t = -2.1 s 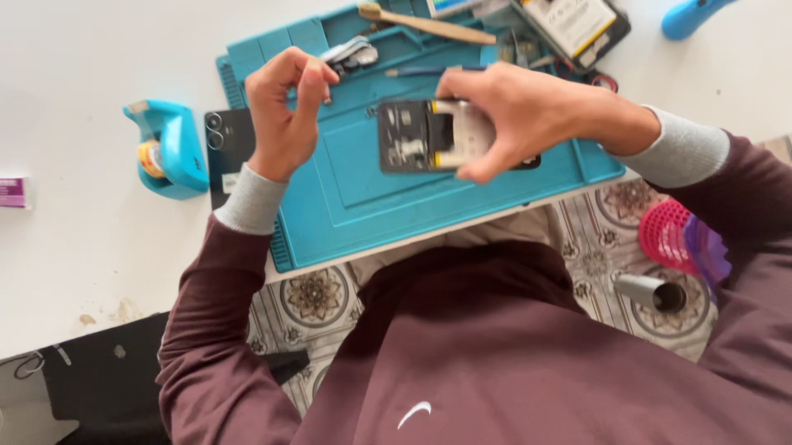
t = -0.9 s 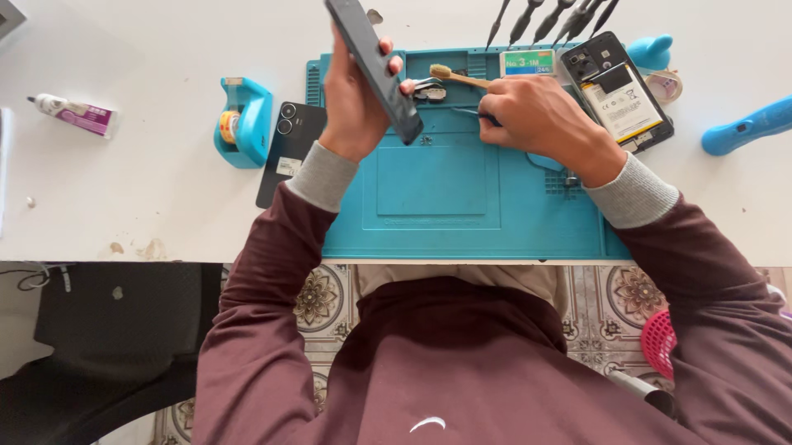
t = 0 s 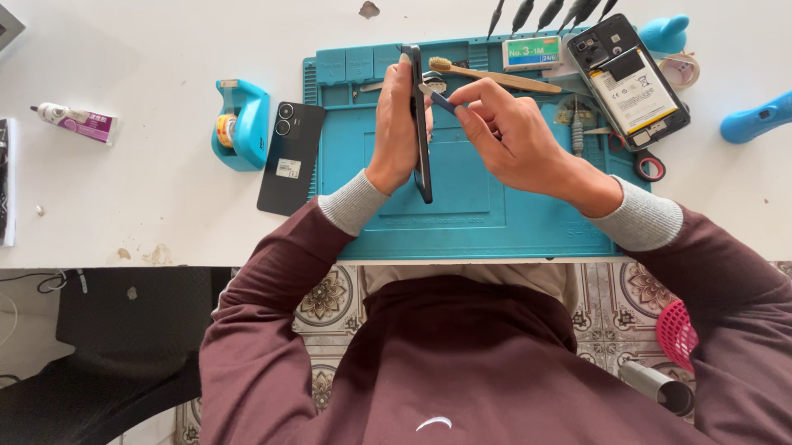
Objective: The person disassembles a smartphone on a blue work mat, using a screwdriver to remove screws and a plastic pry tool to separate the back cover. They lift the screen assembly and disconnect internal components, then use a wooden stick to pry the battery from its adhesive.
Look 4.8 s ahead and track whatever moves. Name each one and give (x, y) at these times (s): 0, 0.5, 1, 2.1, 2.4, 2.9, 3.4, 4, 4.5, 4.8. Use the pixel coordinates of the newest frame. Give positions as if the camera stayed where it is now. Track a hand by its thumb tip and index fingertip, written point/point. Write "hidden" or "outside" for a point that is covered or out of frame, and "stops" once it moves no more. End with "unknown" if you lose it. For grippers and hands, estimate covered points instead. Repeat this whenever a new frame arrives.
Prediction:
opened smartphone with exposed battery: (420, 124) (418, 119) (419, 116) (423, 103) (419, 101) (415, 104) (408, 104) (416, 113) (420, 114) (418, 120)
thin blue pry tool: (445, 104) (446, 101) (449, 93) (467, 71) (458, 88) (456, 89) (462, 86) (462, 98) (449, 91) (448, 97)
left hand: (397, 68)/(418, 88) (398, 66)/(413, 74) (404, 65)/(410, 71) (462, 106)/(424, 67) (452, 100)/(420, 63) (445, 102)/(419, 63) (452, 110)/(415, 54) (442, 105)/(429, 65) (424, 80)/(421, 77) (422, 78)/(425, 77)
right hand: (459, 114)/(457, 102) (460, 111)/(458, 99) (462, 106)/(457, 90) (479, 81)/(469, 67) (465, 104)/(455, 87) (466, 105)/(459, 82) (472, 99)/(459, 75) (464, 121)/(455, 85) (425, 210)/(450, 69) (430, 224)/(449, 77)

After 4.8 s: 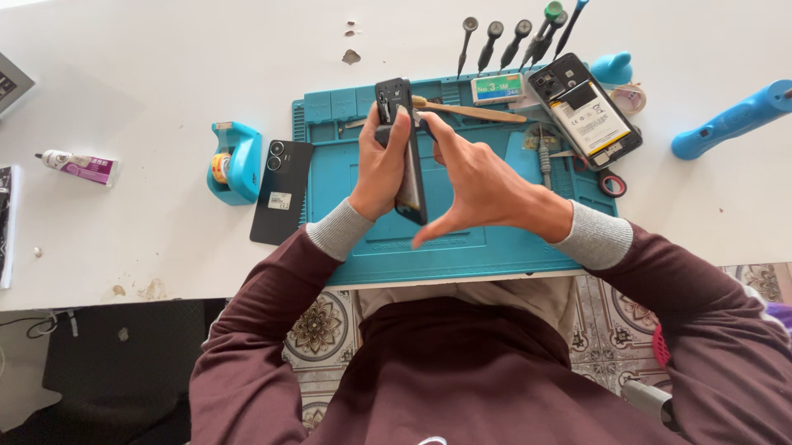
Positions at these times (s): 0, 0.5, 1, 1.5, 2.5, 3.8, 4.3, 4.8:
opened smartphone with exposed battery: (403, 151) (411, 153) (396, 123) (393, 136) (406, 144) (403, 142) (398, 104) (411, 92)
thin blue pry tool: (428, 129) (438, 155) (439, 156) (447, 118) (445, 140) (428, 207) hidden hidden
left hand: (405, 113)/(408, 112) (412, 117)/(414, 116) (400, 100)/(394, 92) (386, 97)/(406, 112) (417, 115)/(415, 110) (410, 109)/(412, 115) (399, 78)/(403, 80) (400, 57)/(407, 62)
right hand: (420, 245)/(429, 111) (422, 240)/(430, 155) (416, 205)/(430, 137) (448, 129)/(438, 139) (424, 211)/(425, 117) (409, 224)/(435, 215) (417, 185)/(442, 181) (440, 151)/(473, 155)

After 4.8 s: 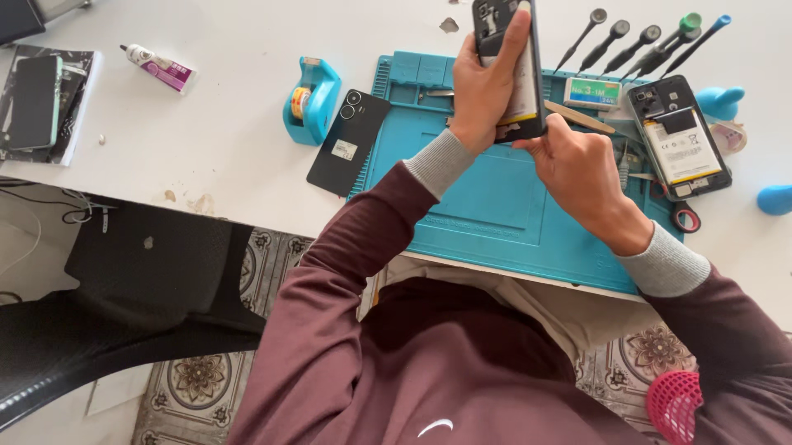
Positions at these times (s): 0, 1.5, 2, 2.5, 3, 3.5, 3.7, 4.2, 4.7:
opened smartphone with exposed battery: (514, 69) (527, 89) (532, 92) (543, 107) (546, 112) (544, 105) (542, 103) (524, 88) (524, 94)
left hand: (519, 29)/(516, 39) (536, 46)/(510, 48) (542, 53)/(516, 56) (564, 78)/(558, 68) (574, 90)/(565, 65) (568, 82)/(558, 59) (568, 76)/(554, 57) (524, 47)/(509, 64) (521, 47)/(511, 65)
right hand: (521, 137)/(555, 150) (526, 157)/(549, 154) (528, 161)/(531, 144) (513, 185)/(538, 164) (506, 192)/(544, 170) (510, 177)/(539, 165) (509, 174)/(540, 163) (519, 151)/(527, 145) (518, 157)/(523, 153)

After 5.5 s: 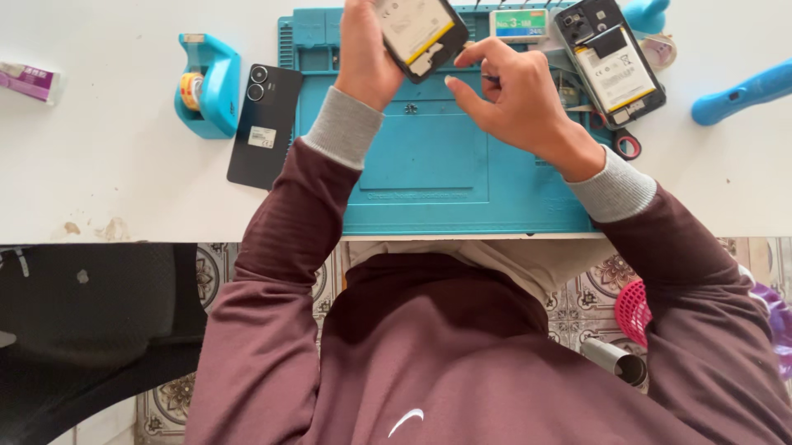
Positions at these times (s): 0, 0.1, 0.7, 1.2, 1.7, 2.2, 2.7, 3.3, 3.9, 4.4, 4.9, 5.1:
opened smartphone with exposed battery: (416, 25) (413, 24) (409, 38) (424, 49) (432, 60) (437, 62) (418, 56) (458, 53) (472, 51) (472, 51) (446, 44) (422, 37)
thin blue pry tool: (490, 78) (494, 79) (482, 115) (478, 123) (477, 119) (491, 101) (486, 119) (517, 103) (530, 97) (526, 90) (510, 103) (499, 90)
left hand: outside outside outside/(390, 4) outside (431, 13)/(410, 11) (417, 5)/(423, 19) outside/(404, 19) (470, 17)/outside (486, 28)/outside (491, 25)/(469, 3) outside outside
right hand: (452, 85)/(464, 61) (456, 79)/(464, 53) (453, 86)/(454, 70) (458, 95)/(452, 65) (453, 109)/(465, 100) (462, 100)/(474, 93) (445, 108)/(447, 77) (473, 77)/(482, 38) (487, 62)/(500, 16) (496, 47)/(502, 12) (467, 94)/(469, 32) (455, 93)/(471, 36)

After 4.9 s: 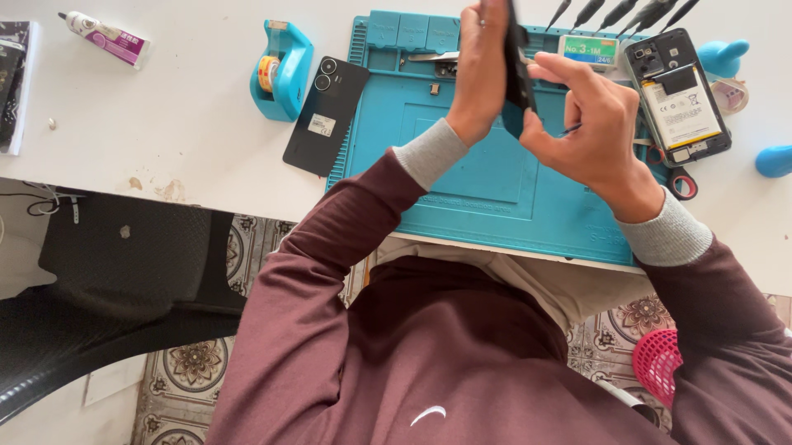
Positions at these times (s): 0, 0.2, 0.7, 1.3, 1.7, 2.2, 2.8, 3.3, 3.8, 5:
opened smartphone with exposed battery: (516, 64) (493, 55) (503, 59) (490, 57) (508, 60) (542, 81) (552, 87) (562, 96) (506, 68) (295, 3)
thin blue pry tool: (572, 129) (562, 114) (569, 106) (559, 110) (565, 117) (590, 120) (580, 120) (637, 93) (660, 51) (563, 28)
black plastic phone midframe: hidden hidden (538, 56) (534, 57) (534, 69) (572, 90) (575, 97) (602, 111) (571, 89) (518, 51)
left hand: (487, 6)/(503, 19) outside/(484, 10) (431, 3)/(514, 5) (423, 7)/(503, 34) (477, 12)/(502, 13) (531, 44)/(521, 6) (560, 63)/(550, 30) (575, 83)/(562, 35) (540, 41)/(528, 18) outside
right hand: (529, 114)/(543, 56) (517, 112)/(544, 60) (516, 115)/(567, 49) (516, 117)/(554, 58) (530, 99)/(557, 57) (560, 79)/(573, 49) (582, 74)/(596, 88) (634, 55)/(635, 78) (646, 31)/(649, 59) (506, 14)/(530, 15)

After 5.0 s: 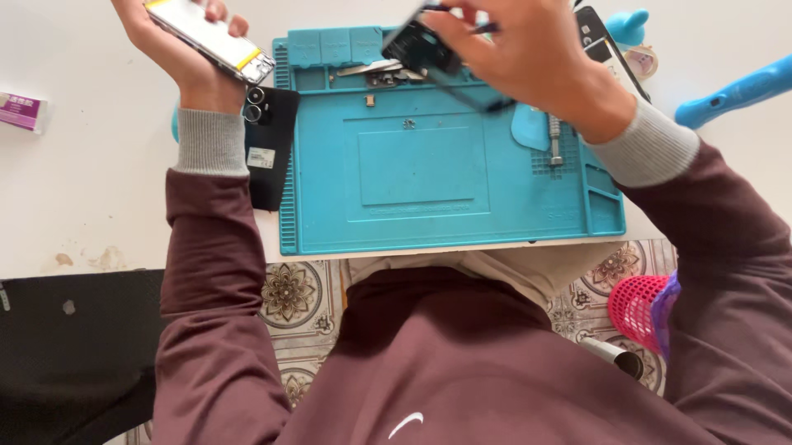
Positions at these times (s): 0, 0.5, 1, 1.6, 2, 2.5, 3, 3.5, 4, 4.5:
opened smartphone with exposed battery: (210, 37) (226, 42) (244, 48) (265, 48) (275, 54) (283, 51) (305, 61) (330, 76) (326, 88) (322, 86)
thin blue pry tool: (485, 28) (374, 47) (382, 108) (415, 102) (370, 94) (360, 72) (416, 101) (519, 23) (472, 64) hidden
black plastic phone midframe: (448, 62) (325, 59) (327, 84) (349, 80) stops
right hand: (429, 23)/(451, 20) (310, 102)/(313, 83) (374, 123)/(372, 106) (401, 111)/(402, 96) (373, 107)/(365, 98) (362, 83)/(374, 70) (407, 116)/(413, 104) outside/(509, 32) (460, 73)/(471, 49) (471, 51)/(486, 62)

